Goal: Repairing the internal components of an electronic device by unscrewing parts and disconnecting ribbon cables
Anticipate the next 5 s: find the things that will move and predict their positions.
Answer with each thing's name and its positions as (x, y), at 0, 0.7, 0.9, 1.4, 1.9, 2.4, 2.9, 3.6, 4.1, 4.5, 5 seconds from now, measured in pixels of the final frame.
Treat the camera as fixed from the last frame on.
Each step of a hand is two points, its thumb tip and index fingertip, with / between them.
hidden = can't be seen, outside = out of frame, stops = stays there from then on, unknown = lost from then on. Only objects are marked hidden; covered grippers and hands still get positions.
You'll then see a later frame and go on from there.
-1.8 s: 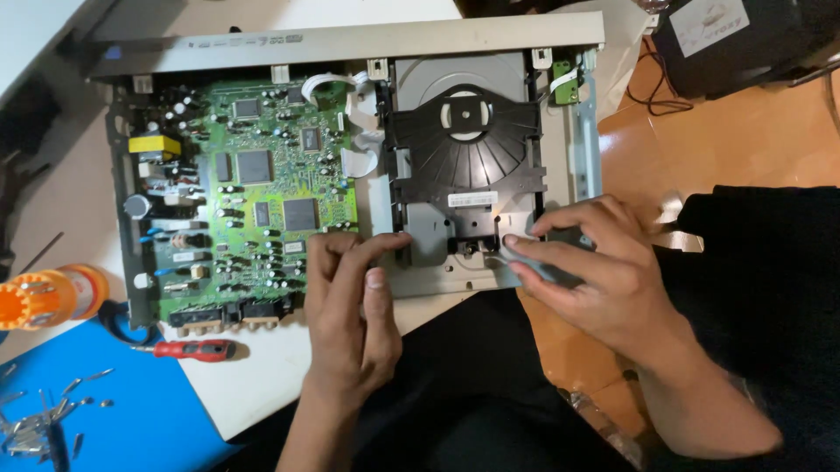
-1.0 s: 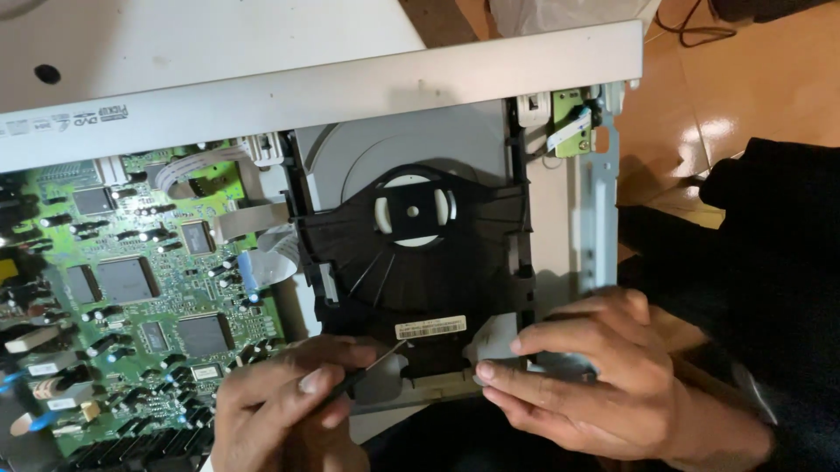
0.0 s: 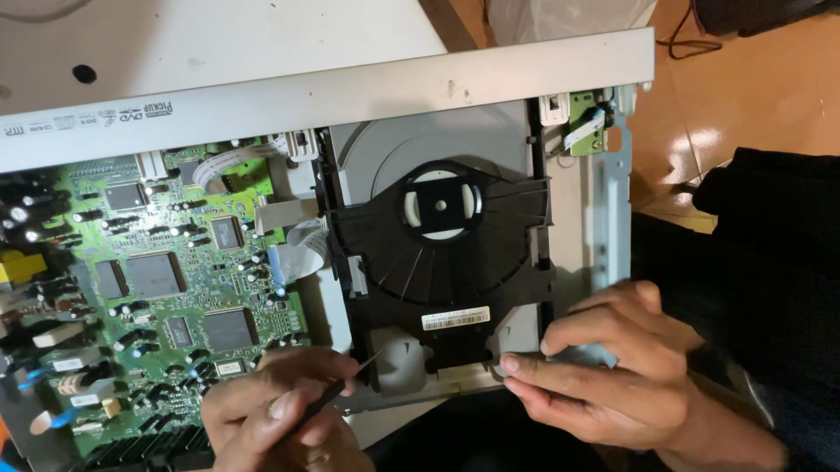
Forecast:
thin black-handled precision screwdriver: (331, 392) (353, 378) (364, 386) hidden hidden hidden hidden hidden hidden hidden hidden
left hand: (294, 398)/(302, 394) (318, 386)/(292, 361) (312, 403)/(349, 391) (512, 384)/(506, 363) (508, 370)/(547, 346) (512, 395)/(552, 383) (513, 373)/(538, 359) (508, 380)/(533, 376) (526, 397)/(541, 392) (516, 390)/(557, 378) (524, 404)/(542, 381)
right hand: (504, 370)/(507, 366) (503, 372)/(501, 361) (505, 378)/(506, 362) (513, 380)/(514, 367) (516, 378)/(529, 372) (515, 382)/(533, 374) (515, 375)/(531, 371) (513, 380)/(525, 369) (515, 374)/(534, 372) (518, 374)/(540, 377) (535, 425)/(545, 369)

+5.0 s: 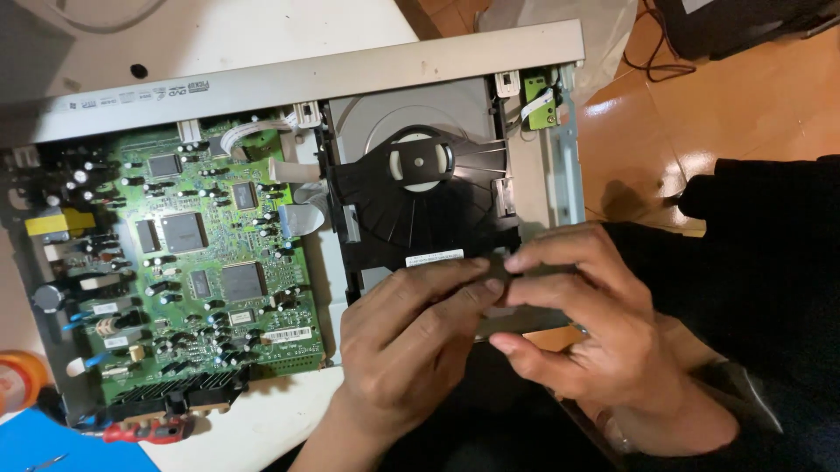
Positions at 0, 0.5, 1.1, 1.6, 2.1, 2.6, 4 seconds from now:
left hand: (477, 302)/(494, 288) (458, 278)/(484, 274) (467, 286)/(460, 293) (468, 284)/(457, 306) (483, 295)/(453, 313) (462, 310)/(485, 293) (496, 299)/(506, 296)
right hand: (495, 337)/(505, 297) (470, 344)/(494, 263) (456, 375)/(450, 269) (457, 373)/(457, 267) (475, 414)/(442, 271) (444, 396)/(459, 240) (475, 301)/(456, 242)

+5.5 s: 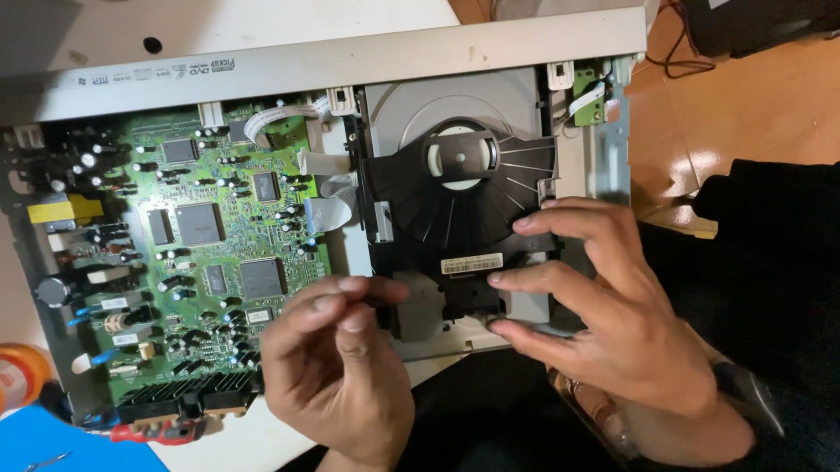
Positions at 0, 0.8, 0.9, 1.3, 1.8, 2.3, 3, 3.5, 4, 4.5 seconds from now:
left hand: (349, 316)/(333, 309) (410, 317)/(448, 316) (420, 321)/(450, 313) (393, 404)/(404, 382) (311, 456)/outside outside outside outside/(97, 471) outside (191, 457)/(130, 469)
right hand: (491, 319)/(502, 284) (480, 325)/(509, 284) (479, 329)/(506, 283) (470, 341)/(470, 296) (483, 343)/(449, 289) (310, 428)/(278, 423) (216, 418)/(174, 400) (228, 410)/(174, 404) (245, 416)/(216, 400) (276, 426)/(272, 427)

